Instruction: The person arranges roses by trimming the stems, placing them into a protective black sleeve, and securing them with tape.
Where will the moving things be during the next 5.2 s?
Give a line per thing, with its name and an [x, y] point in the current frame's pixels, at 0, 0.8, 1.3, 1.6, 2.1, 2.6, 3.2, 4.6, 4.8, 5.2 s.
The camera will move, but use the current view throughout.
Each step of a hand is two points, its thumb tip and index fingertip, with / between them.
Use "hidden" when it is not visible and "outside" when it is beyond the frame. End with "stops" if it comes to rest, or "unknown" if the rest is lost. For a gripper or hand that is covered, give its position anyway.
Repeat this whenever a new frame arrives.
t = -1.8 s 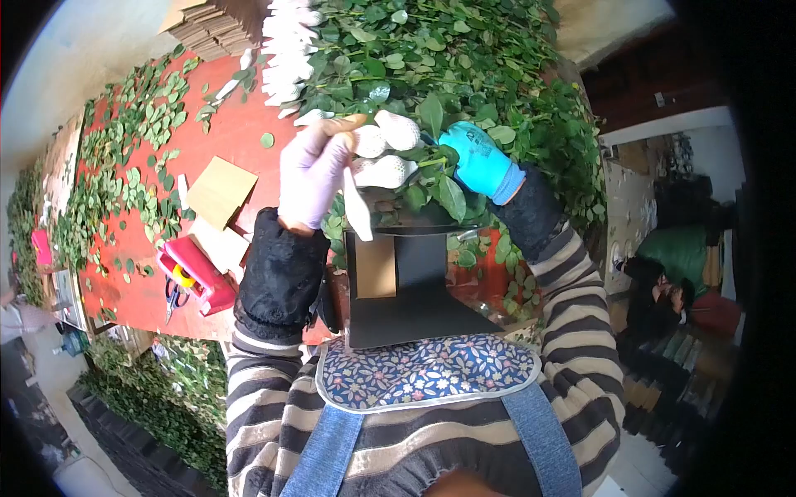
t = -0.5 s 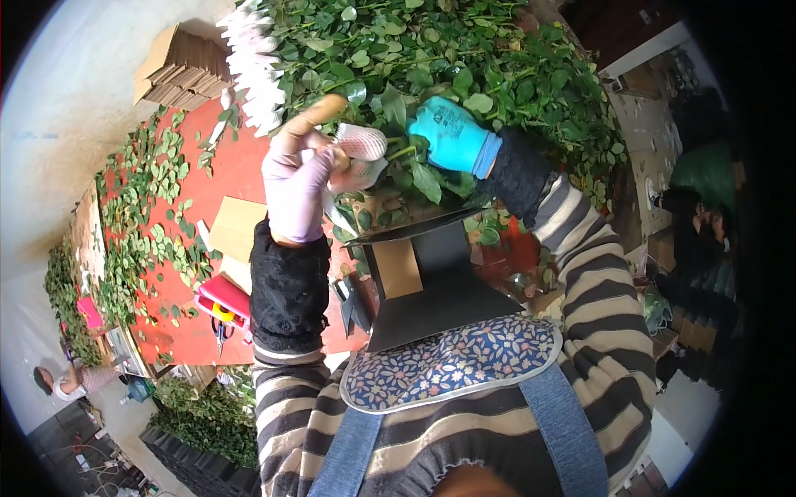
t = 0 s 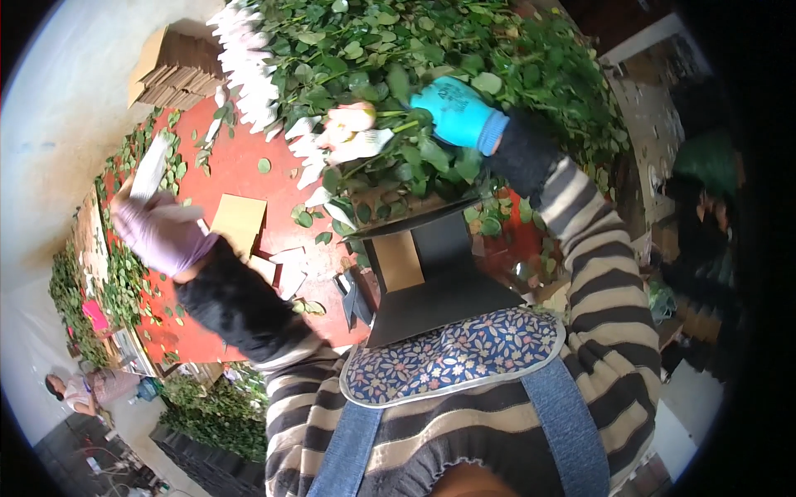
bunch of pink roses: [396, 128] [397, 112] [404, 121] [415, 102] [401, 100] [447, 53] [644, 52] [413, 209] [410, 217] [405, 233]
white mesh bud sleeve: [361, 145] [359, 129] [368, 139] [374, 115] [357, 120] [271, 218] hidden hidden hidden hidden
white mesh bud sleeve: hidden [325, 144] [338, 155] [239, 171] hidden hidden hidden hidden hidden hidden
left hand: [142, 176]/[164, 157] [285, 175]/[270, 149] [333, 160]/[329, 157] [232, 195]/[240, 198] [348, 136]/[333, 125] [264, 241]/[263, 241] [337, 402]/[333, 400] [366, 249]/[369, 224] [369, 259]/[370, 251] [367, 264]/[348, 225]
right hand: [430, 116]/[415, 109] [421, 99]/[408, 94] [426, 107]/[407, 98] [433, 95]/[425, 92] [420, 89]/[403, 81] [456, 46]/[431, 33] [552, 77]/[534, 72] [429, 195]/[422, 204] [423, 202]/[414, 205] [424, 226]/[412, 228]

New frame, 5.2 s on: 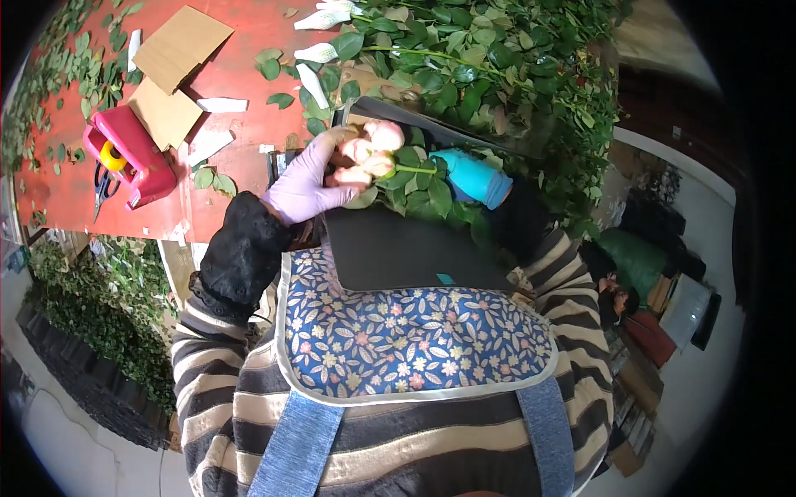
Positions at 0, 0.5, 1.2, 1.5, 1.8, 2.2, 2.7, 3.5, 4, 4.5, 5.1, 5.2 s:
bunch of pink roses: [410, 171] [426, 170] [407, 167] [415, 163] [412, 161] [407, 175] [410, 173] [416, 177] [428, 180] [405, 167] [425, 168] [420, 163]
left hand: [355, 186]/[357, 130] [353, 159]/[360, 123] [354, 170]/[354, 122] [358, 173]/[368, 145] [354, 172]/[362, 154] [360, 185]/[376, 166] [355, 181]/[365, 165] [366, 182]/[381, 132] [388, 175]/[401, 135] [349, 175]/[360, 155] [347, 156]/[375, 124] [344, 153]/[376, 124]
right hand: [428, 174]/[414, 168] [454, 159]/[441, 156] [430, 176]/[419, 159] [456, 164]/[434, 137] [450, 165]/[436, 134] [418, 141]/[409, 151] [448, 182]/[440, 145] [455, 171]/[442, 148] [448, 177]/[436, 154] [429, 167]/[426, 135] [515, 209]/[525, 193] [508, 199]/[520, 180]

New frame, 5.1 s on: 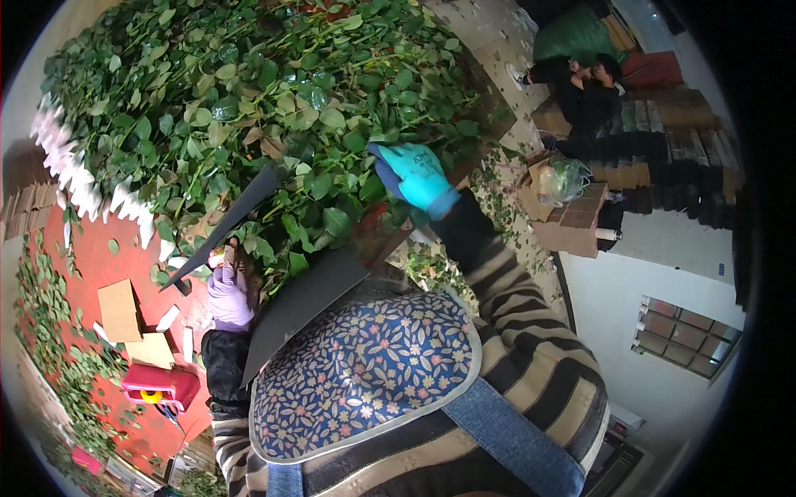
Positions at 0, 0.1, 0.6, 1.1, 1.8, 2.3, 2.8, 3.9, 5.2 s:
bunch of pink roses: [286, 230] [285, 227] [285, 212] [282, 213] [297, 213] [252, 239] [270, 218] [275, 227] [285, 214]
left hand: [248, 276]/[233, 244] [246, 275]/[234, 243] [257, 263]/[241, 238] [249, 265]/[234, 237] [264, 258]/[255, 233] [245, 303]/[238, 286] [261, 272]/[253, 265] [252, 285]/[247, 276] [279, 260]/[260, 249]
right hand: [380, 165]/[371, 145] [375, 159]/[366, 135] [351, 118]/[347, 93] [348, 144]/[342, 115] [389, 98]/[375, 84] [278, 263]/[269, 257] [291, 246]/[292, 234] [302, 254]/[294, 245] [304, 267]/[296, 258]

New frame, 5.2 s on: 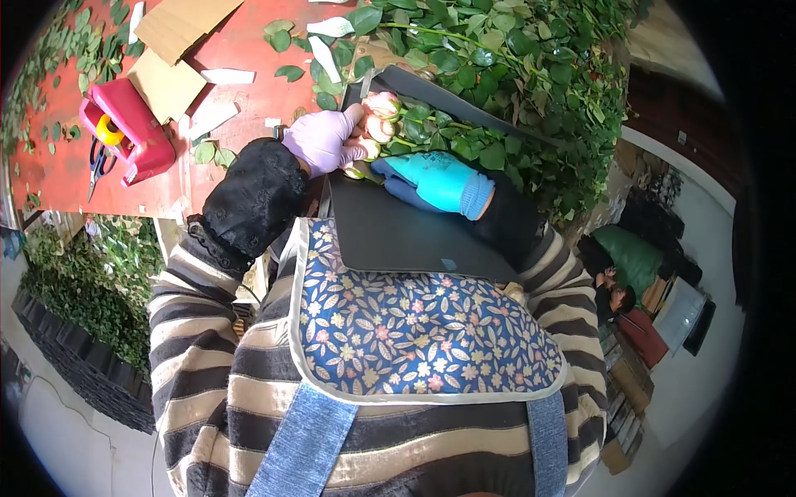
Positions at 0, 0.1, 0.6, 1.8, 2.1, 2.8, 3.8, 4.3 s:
bunch of pink roses: [420, 134] [420, 134] [418, 134] [417, 134] [410, 136] [411, 132] [416, 133] [404, 149]
left hand: [363, 153]/[357, 126] [364, 152]/[360, 126] [353, 157]/[354, 135] [348, 200]/[363, 190] [339, 171]/[356, 167] [351, 179]/[366, 170] [368, 169]/[381, 151] [376, 162]/[378, 144]
right hand: [388, 185]/[382, 169] [388, 182]/[384, 167] [395, 178]/[389, 171] [381, 163]/[367, 152] [385, 164]/[387, 158] [407, 168]/[394, 144] [399, 143]/[399, 135] [417, 130]/[412, 103]

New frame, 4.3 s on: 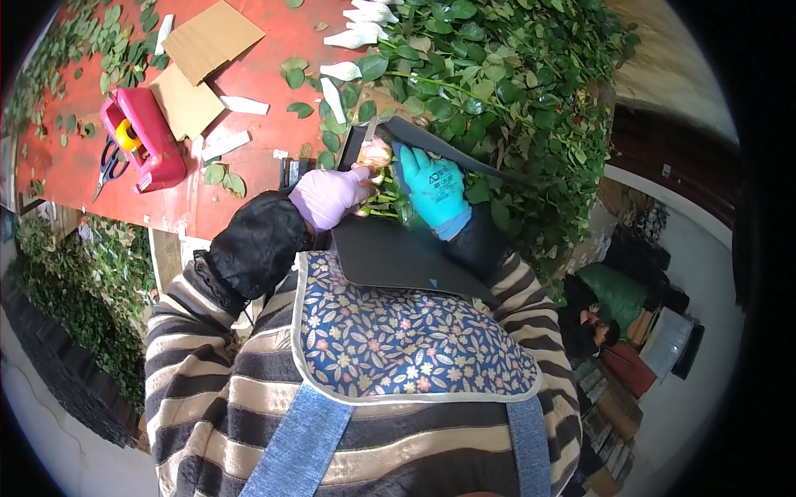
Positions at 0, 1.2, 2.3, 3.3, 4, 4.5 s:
bunch of pink roses: [396, 186] [408, 196] [403, 199] [420, 188] [398, 195] [392, 200]
left hand: [370, 197]/[372, 181] [362, 195]/[369, 185] [367, 178]/[382, 168] [374, 189]/[383, 178] stops
right hand: [408, 170]/[405, 144] [411, 172]/[411, 157] [406, 168]/[401, 147] [405, 228]/[400, 212] [403, 158]/[398, 137] [402, 164]/[394, 145]

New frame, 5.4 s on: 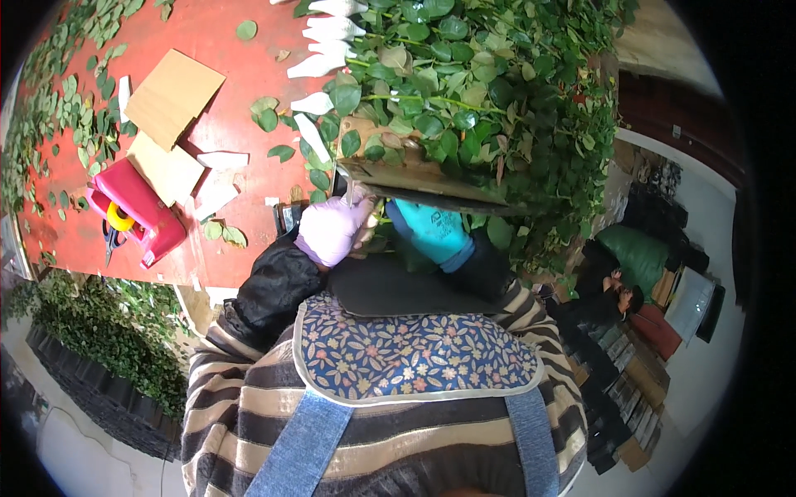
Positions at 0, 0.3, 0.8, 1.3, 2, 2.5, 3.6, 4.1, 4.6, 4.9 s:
bunch of pink roses: [386, 230] [384, 226] [383, 219] [384, 213] [385, 205] [377, 204] [381, 198] [377, 197] [378, 187] [379, 176]
left hand: [363, 228]/[368, 213] [364, 219]/[371, 206] [327, 218]/[346, 200] [351, 226]/[366, 204] [360, 183]/[369, 181] [350, 168]/[365, 169] [355, 189]/[361, 187] [360, 201]/[365, 188] [350, 211]/[354, 183] [337, 207]/[353, 165]
right hand: [396, 208]/[390, 189] [396, 210]/[389, 186] [386, 197]/[387, 183] [390, 194]/[391, 189] [383, 183]/[381, 174] [370, 177]/[368, 158] [385, 225]/[389, 221] [382, 224]/[386, 221] [366, 225]/[358, 212] [347, 224]/[351, 214]

